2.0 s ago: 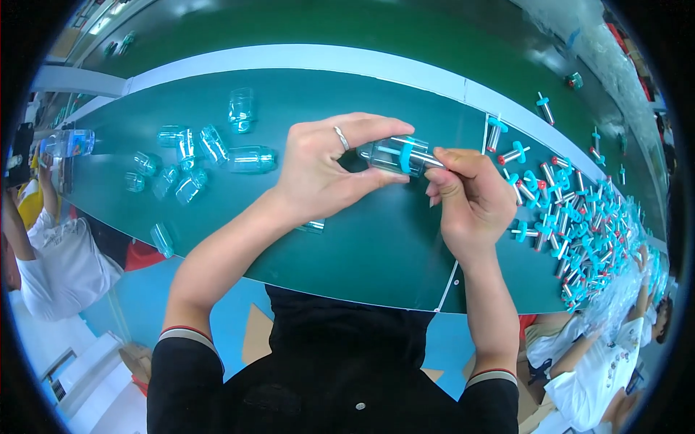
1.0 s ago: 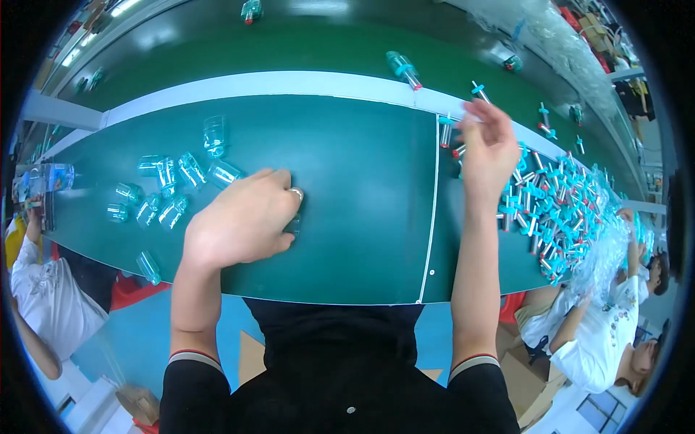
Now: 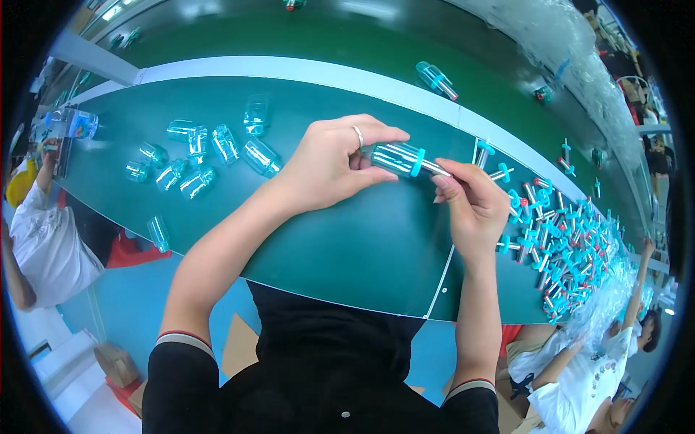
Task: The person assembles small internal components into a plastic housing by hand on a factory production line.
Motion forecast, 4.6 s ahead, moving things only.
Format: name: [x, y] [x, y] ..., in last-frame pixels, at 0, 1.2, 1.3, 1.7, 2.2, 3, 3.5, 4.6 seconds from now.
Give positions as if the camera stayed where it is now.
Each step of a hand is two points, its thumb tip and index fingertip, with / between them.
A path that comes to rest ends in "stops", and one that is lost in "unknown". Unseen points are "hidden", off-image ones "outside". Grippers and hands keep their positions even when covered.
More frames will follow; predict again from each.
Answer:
clear teal plastic housing: [393, 158] [401, 176] [395, 166] [398, 171] [397, 172] [402, 172] [413, 180] [483, 69]
metal rod insert with teal disc and red tip: [428, 165] [414, 180] [412, 171] [412, 174] [410, 176] [413, 175] [430, 182] [490, 77]
clear teal plastic housing: [262, 157] [262, 157] [262, 157] [262, 157] [262, 157] [262, 157] [262, 157] [284, 154]
clear teal plastic housing: [256, 115] [256, 115] [256, 115] [256, 115] [256, 115] [256, 115] [256, 115] [280, 111]
left hand: [385, 177]/[404, 140] [390, 192]/[408, 157] [382, 186]/[402, 152] [381, 188]/[400, 156] [380, 191]/[401, 159] [379, 191]/[404, 157] [392, 190]/[418, 166] [269, 165]/[287, 136]
right hand: [437, 176]/[438, 163] [419, 193]/[425, 182] [420, 188]/[428, 178] [424, 186]/[424, 181] [420, 187]/[421, 182] [411, 190]/[420, 179] [412, 194]/[425, 172] [480, 161]/[490, 158]

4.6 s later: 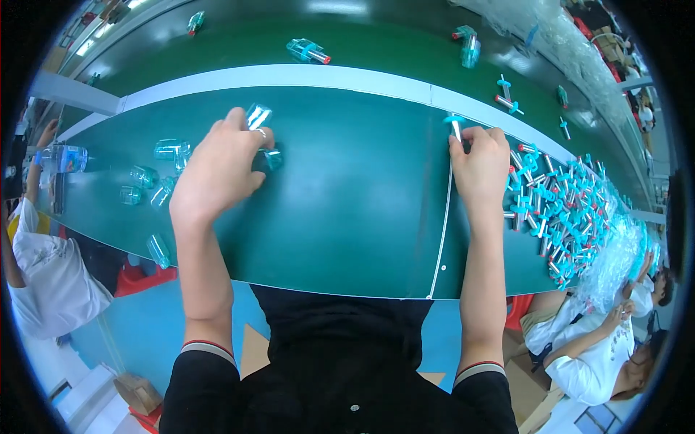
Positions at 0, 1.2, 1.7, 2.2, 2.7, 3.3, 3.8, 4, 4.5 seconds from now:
clear teal plastic housing: [266, 157] [365, 149] [366, 159] [370, 164] stops
metal rod insert with teal disc and red tip: [456, 129] [402, 153] [395, 161] [389, 165] [389, 165] [388, 168] stops
clear teal plastic housing: [256, 117] [278, 121] stops
left hand: [253, 170]/[266, 139] [369, 175]/[379, 132] [374, 182]/[385, 144] [374, 191]/[388, 152] [374, 191]/[387, 152] [374, 195]/[390, 151] [372, 197]/[388, 155] stops
right hand: [459, 135]/[468, 131] [409, 165]/[414, 155] [405, 170]/[408, 162] [400, 175]/[403, 167] [401, 174]/[402, 166] [401, 179]/[400, 166] stops

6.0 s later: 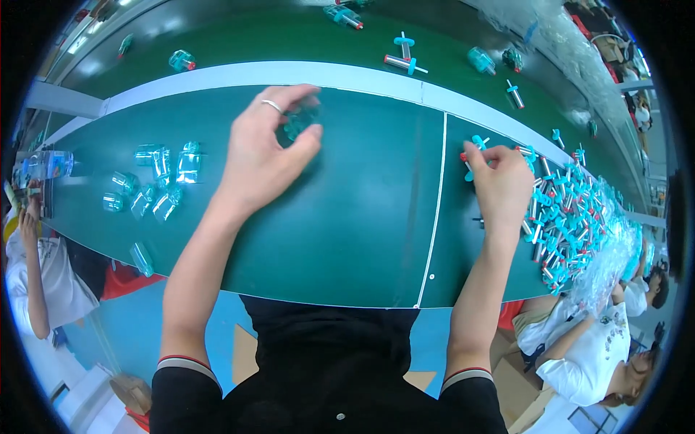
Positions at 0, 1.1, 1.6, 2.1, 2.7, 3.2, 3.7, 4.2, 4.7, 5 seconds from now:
clear teal plastic housing: [301, 119] [350, 166] [355, 170] [362, 172] [356, 174] [354, 174] [352, 173] [359, 164] [354, 170] [346, 176]
metal rod insert with teal disc and red tip: [474, 150] [381, 166] [380, 171] [382, 172] [378, 175] [379, 177] [377, 175] [388, 165] [383, 172] [363, 180]
left hand: [310, 130]/[313, 88] [361, 185]/[367, 150] [367, 189]/[370, 153] [364, 188]/[373, 153] [359, 191]/[369, 156] [348, 199]/[363, 159] [345, 197]/[361, 159] [359, 191]/[373, 148] [356, 196]/[373, 155] [359, 201]/[377, 152]
right hand: [472, 150]/[486, 157] [398, 174]/[396, 165] [392, 179]/[390, 169] [394, 181]/[391, 169] [386, 186]/[385, 172] [387, 187]/[381, 173] [385, 187]/[379, 173] [380, 185]/[389, 172] [379, 187]/[384, 175] [386, 180]/[388, 167]

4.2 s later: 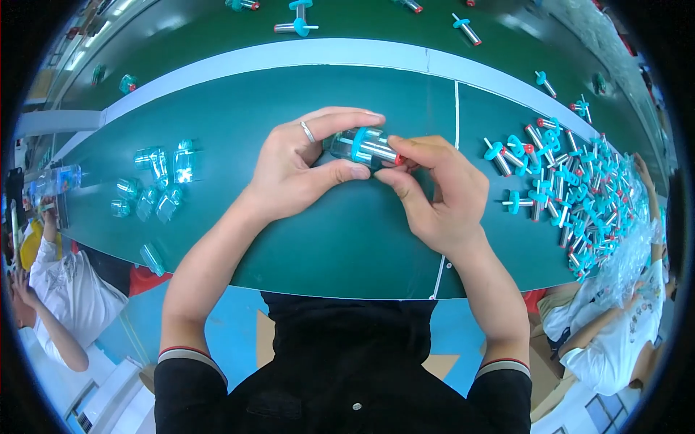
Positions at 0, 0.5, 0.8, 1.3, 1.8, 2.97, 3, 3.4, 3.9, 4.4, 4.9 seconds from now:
clear teal plastic housing: [357, 146] [353, 153] [346, 159] [476, 30] stops
metal rod insert with teal disc and red tip: [377, 150] [368, 160] [348, 171] [462, 32] stops
clear teal plastic housing: [186, 161] [186, 161] [186, 161] [186, 161] [162, 147] [383, 181] stops
clear teal plastic housing: [159, 167] [159, 167] [159, 167] [159, 167] [159, 170] [342, 176] stops
clear teal plastic housing: [144, 158] [144, 158] [144, 158] [144, 158] [146, 171] [284, 165] stops
clear teal plastic housing: [128, 189] [128, 189] [128, 189] [128, 189] [155, 186] [270, 167] stops
clear teal plastic housing: [121, 207] [121, 207] [121, 207] [121, 207] hidden [238, 86] [249, 87] [273, 92] [328, 134] [324, 153] [336, 161]
clear teal plastic housing: [147, 203] [147, 203] [147, 203] [147, 203] [167, 195] [303, 211] stops
clear teal plastic housing: [168, 203] [168, 203] [168, 203] [168, 203] [186, 196] [373, 219] stops
clear teal plastic housing: [152, 259] [152, 259] [152, 259] [145, 253] hidden [251, 216] stops
metal rod insert with teal disc and red tip: [498, 157] [498, 157] [498, 157] hidden hidden [496, 148] [496, 148] [383, 103] [385, 128] [375, 147] [365, 161]
left hand: [366, 175]/[377, 125] [363, 180]/[379, 133] [365, 186]/[382, 130] [159, 232]/[109, 221] [194, 207]/[162, 155] [207, 70]/[217, 63] [221, 67]/[235, 55] [280, 80]/[295, 60] [343, 160]/[338, 102] [349, 178]/[345, 121] [353, 190]/[349, 133]
right hand: [388, 167]/[396, 152] [387, 169]/[391, 156] [396, 160]/[397, 146] [491, 94]/[497, 74] [207, 217]/[154, 163] [501, 165]/[506, 154] [501, 164]/[506, 154] [392, 122]/[392, 101] [402, 138]/[401, 117] [393, 151]/[390, 138] [385, 165]/[384, 152]

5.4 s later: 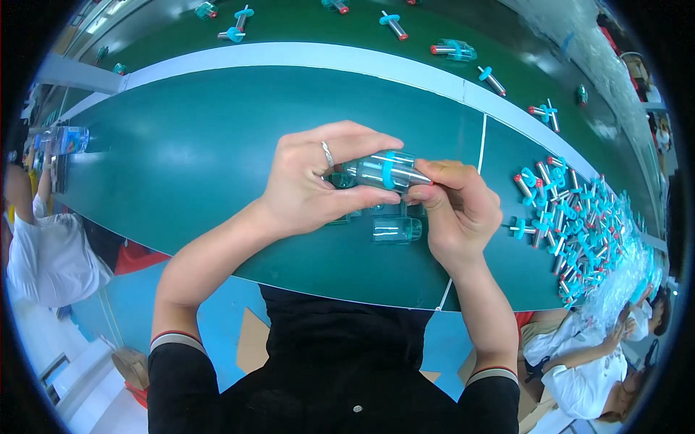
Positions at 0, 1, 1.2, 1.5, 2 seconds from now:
clear teal plastic housing: [309, 163] [309, 163] [309, 163] [315, 137] [327, 91]
clear teal plastic housing: [382, 171] [380, 160] [479, 99] [495, 52] [495, 52]
metal rod insert with teal disc and red tip: [405, 174] [400, 163] [492, 109] [496, 64] [496, 64]
left hand: [382, 200]/[394, 145] [382, 196]/[391, 118] [383, 189]/[400, 119] [324, 161]/[338, 114] [329, 122]/[329, 75]
right hand: [410, 184]/[418, 171] [413, 172]/[414, 158] [500, 118]/[501, 112] [498, 87]/[501, 79] [452, 93]/[454, 80]

